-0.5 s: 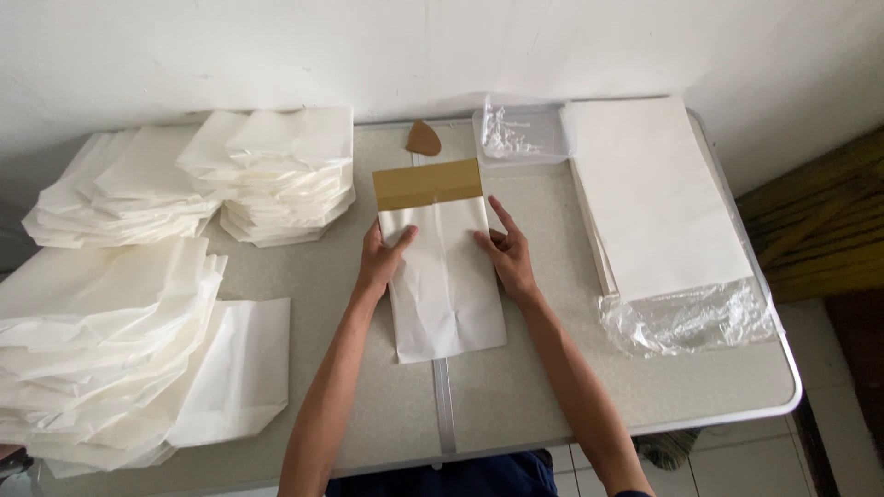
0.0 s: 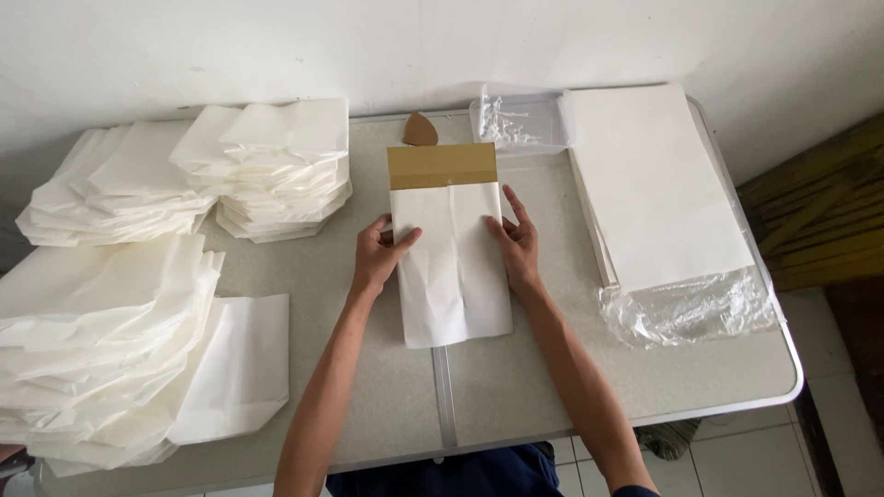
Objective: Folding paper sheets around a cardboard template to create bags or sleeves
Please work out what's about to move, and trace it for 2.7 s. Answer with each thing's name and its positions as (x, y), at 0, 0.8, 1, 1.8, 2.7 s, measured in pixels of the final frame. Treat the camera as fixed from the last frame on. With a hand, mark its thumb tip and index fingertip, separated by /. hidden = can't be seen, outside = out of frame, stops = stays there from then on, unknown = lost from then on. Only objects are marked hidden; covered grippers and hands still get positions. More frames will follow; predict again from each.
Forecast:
left hand: (420, 230)/(407, 219) (435, 219)/(387, 180) (448, 235)/(440, 207) (451, 241)/(431, 203) (450, 239)/(416, 204)

